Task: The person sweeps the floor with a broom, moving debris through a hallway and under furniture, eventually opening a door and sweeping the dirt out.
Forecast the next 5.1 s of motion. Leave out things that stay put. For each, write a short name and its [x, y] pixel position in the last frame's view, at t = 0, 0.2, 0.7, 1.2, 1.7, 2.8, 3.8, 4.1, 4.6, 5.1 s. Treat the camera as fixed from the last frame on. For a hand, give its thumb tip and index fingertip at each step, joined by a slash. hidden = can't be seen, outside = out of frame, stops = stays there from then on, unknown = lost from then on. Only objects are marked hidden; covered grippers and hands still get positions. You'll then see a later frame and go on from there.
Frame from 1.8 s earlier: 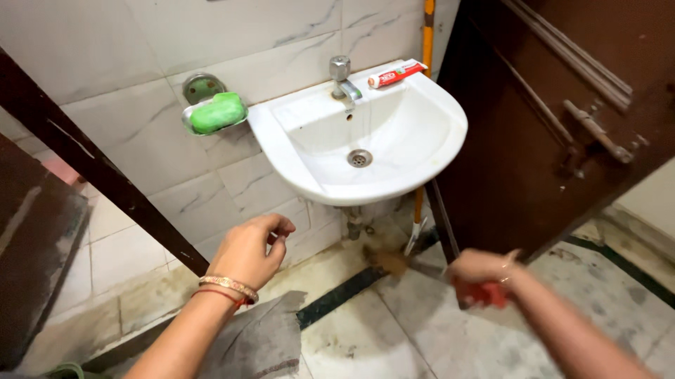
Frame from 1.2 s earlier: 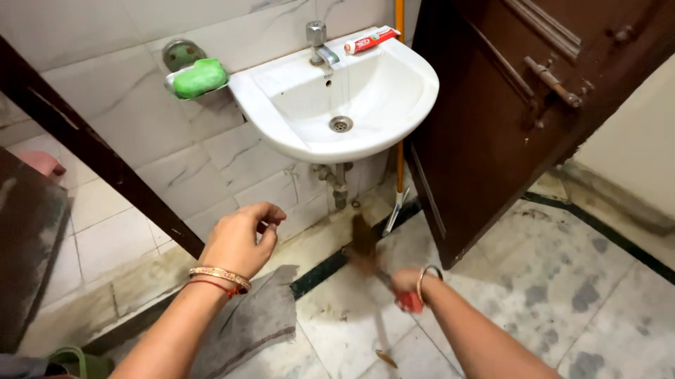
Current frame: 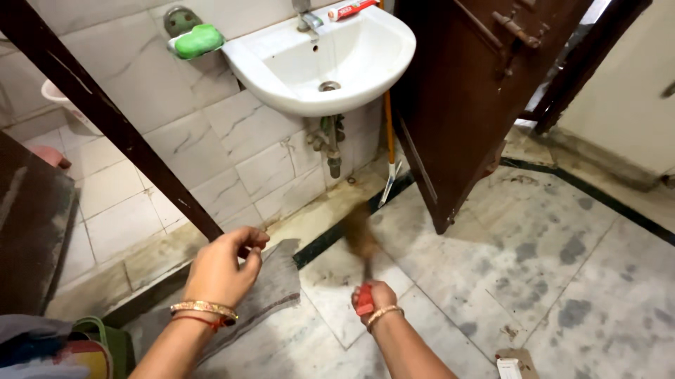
grass broom with red handle: [367, 263] [392, 277] [441, 304] [405, 359] outside outside outside outside outside outside
flattened white and brown carton: [515, 366] [515, 366] [515, 366] [515, 366] [515, 366] [515, 366] [515, 366] [515, 366] [515, 366] [562, 309]
small black wrapper: hidden [454, 283] [520, 310] stops
left hand: [256, 251]/[263, 239] [282, 262]/[287, 251] [375, 287]/[378, 275] [394, 372]/[392, 356] outside outside outside outside outside outside
right hand: [364, 277]/[361, 280] [370, 316]/[369, 318] [462, 335]/[459, 342] outside outside outside outside outside outside outside

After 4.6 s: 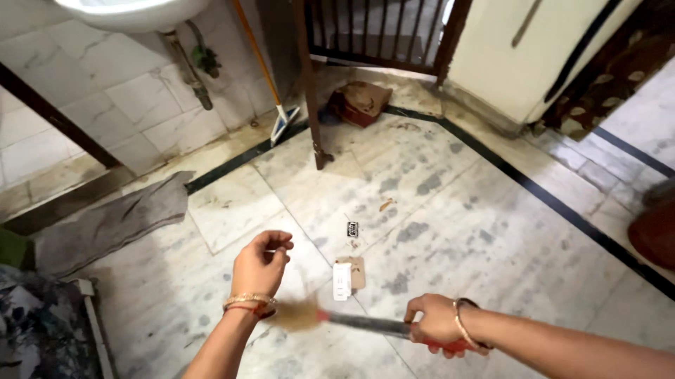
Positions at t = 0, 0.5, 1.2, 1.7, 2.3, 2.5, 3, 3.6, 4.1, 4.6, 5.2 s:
grass broom with red handle: [348, 320] [387, 239] [228, 195] [293, 169] [246, 59] [254, 34] outside outside outside [286, 35] [284, 56]
brown wooden door with bolt: [307, 63] [307, 63] [307, 63] [307, 63] [307, 63] [307, 63] outside outside outside stops
flattened white and brown carton: [348, 277] [350, 216] [387, 169] stops
left hand: [281, 249]/[288, 238] [270, 199]/[280, 188] [183, 141]/[196, 134] [167, 100]/[176, 95] [195, 1]/outside outside outside outside outside outside outside
right hand: [412, 331]/[407, 321] [427, 256]/[428, 259] [239, 195]/[242, 199] [315, 174]/[312, 179] [275, 35]/[271, 41] [270, 24]/[270, 28] [267, 1]/[267, 7] outside outside [288, 45]/[289, 48] [291, 63]/[287, 65]

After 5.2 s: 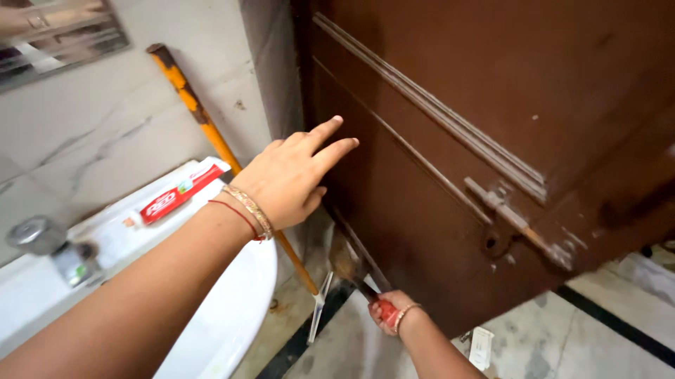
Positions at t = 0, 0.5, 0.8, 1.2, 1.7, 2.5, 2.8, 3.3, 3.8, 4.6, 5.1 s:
grass broom with red handle: [362, 285] [403, 370] outside outside outside outside outside outside outside outside outside
brown wooden door with bolt: [464, 126] [464, 126] [464, 126] [464, 126] [464, 126] [473, 118] [480, 125] [494, 123] [483, 128] [450, 179] [512, 206]
left hand: [316, 190]/[352, 139] [378, 305]/[428, 251] outside/[537, 357] outside outside outside outside outside [667, 200]/[618, 186] [552, 320]/[497, 294] outside/[564, 355]
right hand: [377, 295]/[373, 301] outside outside outside outside outside outside outside outside outside outside

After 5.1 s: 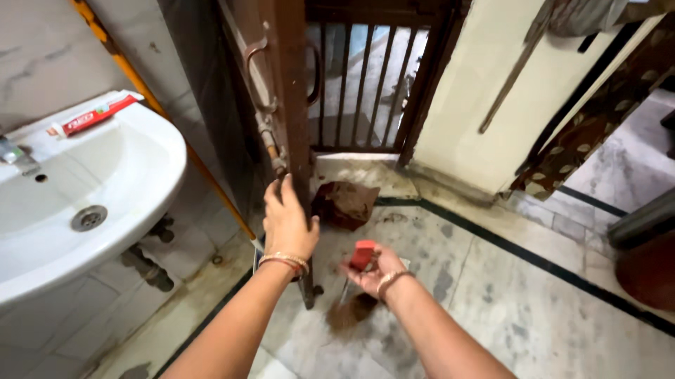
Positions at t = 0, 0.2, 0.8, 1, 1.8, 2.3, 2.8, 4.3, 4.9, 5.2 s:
grass broom with red handle: [346, 290] [348, 299] [334, 286] [310, 306] outside outside outside outside [373, 351] [426, 354]
brown wooden door with bolt: [274, 100] [281, 107] [300, 96] [293, 97] [312, 328] stops
left hand: [313, 218]/[280, 174] [315, 223]/[292, 178] [288, 247]/[291, 206] [283, 270]/[286, 226] outside outside outside outside [465, 354]/[482, 338] [453, 343]/[468, 327]
right hand: [370, 248]/[362, 248] [367, 260]/[359, 267] [336, 298]/[339, 300] [317, 362]/[324, 348] outside outside outside outside outside outside

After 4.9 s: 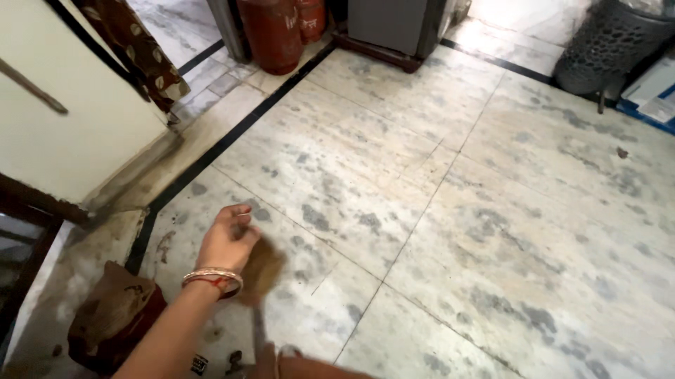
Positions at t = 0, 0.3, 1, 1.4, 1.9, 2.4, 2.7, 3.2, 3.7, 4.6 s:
grass broom with red handle: [257, 321] [256, 269] [280, 359] [187, 313] [209, 211] [379, 144] [446, 62] [544, 12] outside [521, 12]
left hand: [257, 230]/[247, 208] [245, 240]/[233, 219] [239, 256]/[228, 234] [169, 261]/[162, 236] [269, 213]/[273, 200] [419, 141]/[409, 138] [479, 100]/[486, 88] [507, 19]/outside outside outside
right hand: [296, 326]/[299, 320] [294, 302]/[296, 298] [288, 358]/[293, 351] [221, 337]/[216, 321] [291, 190]/[295, 168] [503, 65]/[476, 80] [559, 71]/[542, 81] [538, 32]/[542, 35] outside [518, 34]/[522, 36]

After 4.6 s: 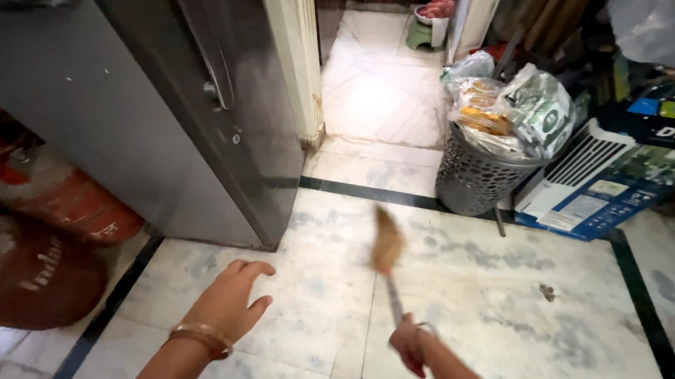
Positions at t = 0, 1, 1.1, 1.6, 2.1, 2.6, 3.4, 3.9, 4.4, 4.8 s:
grass broom with red handle: [390, 286] [205, 303] [178, 329] outside outside outside outside outside outside outside
left hand: [268, 300]/[270, 272] [30, 338]/[35, 315] [3, 357]/[8, 334] outside outside outside outside outside outside outside
right hand: [395, 335]/[400, 332] [242, 344]/[242, 329] [212, 374]/[211, 364] outside outside outside outside outside outside outside

